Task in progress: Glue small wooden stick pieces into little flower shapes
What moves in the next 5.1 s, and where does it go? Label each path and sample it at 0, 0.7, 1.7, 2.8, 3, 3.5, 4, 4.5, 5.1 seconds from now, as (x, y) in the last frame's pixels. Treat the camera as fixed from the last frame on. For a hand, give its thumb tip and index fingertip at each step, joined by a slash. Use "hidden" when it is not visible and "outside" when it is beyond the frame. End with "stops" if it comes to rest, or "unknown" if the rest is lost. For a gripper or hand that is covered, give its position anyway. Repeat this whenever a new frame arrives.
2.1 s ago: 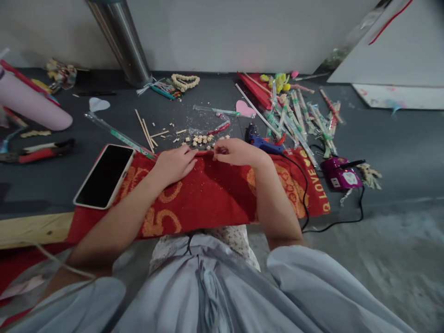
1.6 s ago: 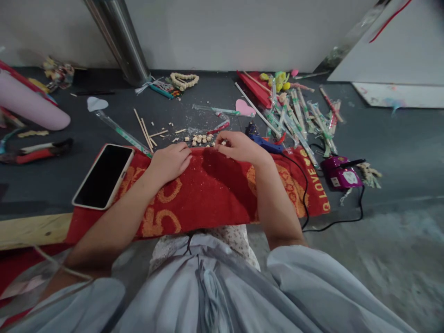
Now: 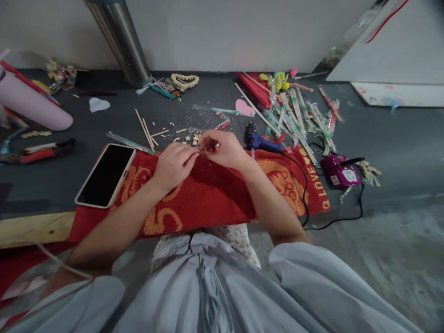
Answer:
blue hot glue gun: (257, 141) (257, 141) (257, 141) (257, 141) (257, 141) (257, 141) (255, 140) (260, 130) (244, 116)
small wooden stick piece: (200, 151) (196, 149) (194, 150) (195, 152) (195, 152) (197, 149) (195, 149) (193, 150) (186, 139)
left hand: (196, 154)/(199, 153) (196, 151)/(197, 152) (197, 148)/(195, 153) (201, 154)/(195, 155) (200, 153)/(195, 156) (199, 155)/(196, 156) (196, 152)/(193, 153) (195, 154)/(192, 151) (184, 140)/(182, 139)
right hand: (204, 152)/(199, 147) (201, 151)/(197, 147) (198, 151)/(200, 151) (196, 152)/(197, 154) (196, 152)/(197, 154) (208, 148)/(207, 149) (262, 148)/(263, 138) (264, 141)/(265, 130) (236, 129)/(234, 134)

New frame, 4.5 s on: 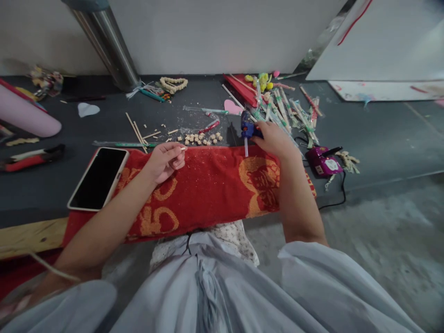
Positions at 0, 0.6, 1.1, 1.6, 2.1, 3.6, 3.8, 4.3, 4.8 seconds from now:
blue hot glue gun: (248, 128) (229, 113) (215, 136) stops
small wooden stick piece: (185, 148) (177, 138) (174, 135) (176, 139) stops
left hand: (187, 151)/(184, 149) (176, 140)/(174, 139) (174, 137)/(172, 137) (177, 138)/(174, 140) stops
right hand: (253, 138)/(253, 127) (224, 126)/(223, 132) (215, 148)/(214, 160) (213, 153)/(214, 166) (213, 155)/(214, 167) (213, 155)/(219, 167) stops

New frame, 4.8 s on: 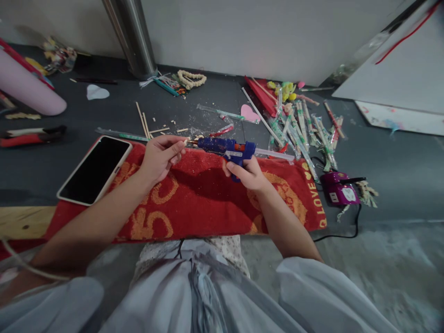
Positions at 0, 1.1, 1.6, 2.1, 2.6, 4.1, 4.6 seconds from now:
blue hot glue gun: (229, 150) (254, 146) stops
small wooden stick piece: (186, 142) (195, 149) (191, 144) (191, 144) (191, 143) (193, 150) (193, 151)
small wooden stick piece: hidden hidden hidden hidden (204, 145) (195, 150) (196, 150)
left hand: (188, 144)/(184, 141) (195, 155)/(193, 150) (193, 148)/(190, 146) (193, 148)/(190, 146) (193, 149)/(190, 147) (199, 153)/(193, 153) (198, 155)/(193, 153)
right hand: (225, 164)/(229, 176) (266, 152)/(265, 137) (218, 144)/(214, 147) (203, 143)/(202, 147) (207, 145)/(206, 145) (196, 149)/(196, 148) (199, 150)/(198, 150)

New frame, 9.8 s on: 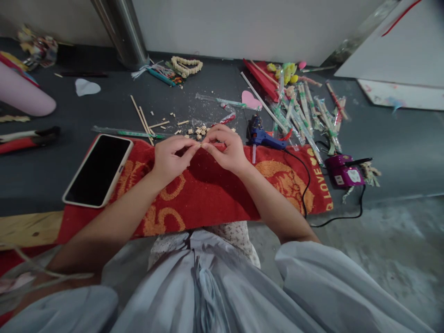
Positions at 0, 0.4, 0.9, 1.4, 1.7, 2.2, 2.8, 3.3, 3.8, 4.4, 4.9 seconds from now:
right hand: (202, 144)/(204, 147) (201, 144)/(204, 147) (201, 143)/(204, 147) (201, 145)/(203, 146) (202, 144)/(202, 145) (202, 145)/(200, 144) (201, 146)/(201, 145) (203, 147)/(202, 146) (202, 149)/(202, 147) (201, 149)/(200, 150) (254, 122)/(251, 124)

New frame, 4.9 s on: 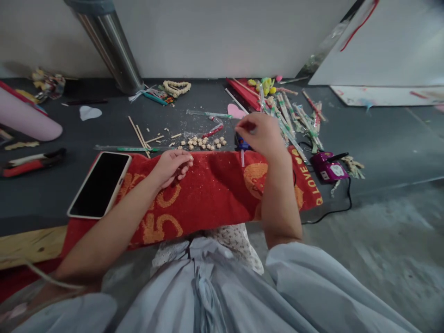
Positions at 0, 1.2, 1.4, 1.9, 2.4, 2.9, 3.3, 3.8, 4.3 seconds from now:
blue hot glue gun: (242, 142) (238, 116) (223, 120) (215, 139) (213, 140) (216, 141) stops
small wooden stick piece: (192, 158) (187, 152) (184, 149) stops
small wooden stick piece: (193, 159) (188, 152) (185, 150) stops
left hand: (195, 159)/(191, 162) (189, 153)/(186, 155) (185, 151)/(183, 153) (182, 147)/(179, 150) (182, 148)/(178, 151) (183, 150)/(177, 152) stops
right hand: (237, 131)/(235, 133) (234, 125)/(232, 124) (223, 135)/(223, 135) (218, 148)/(220, 161) (217, 151)/(220, 165) (218, 151)/(224, 166) stops

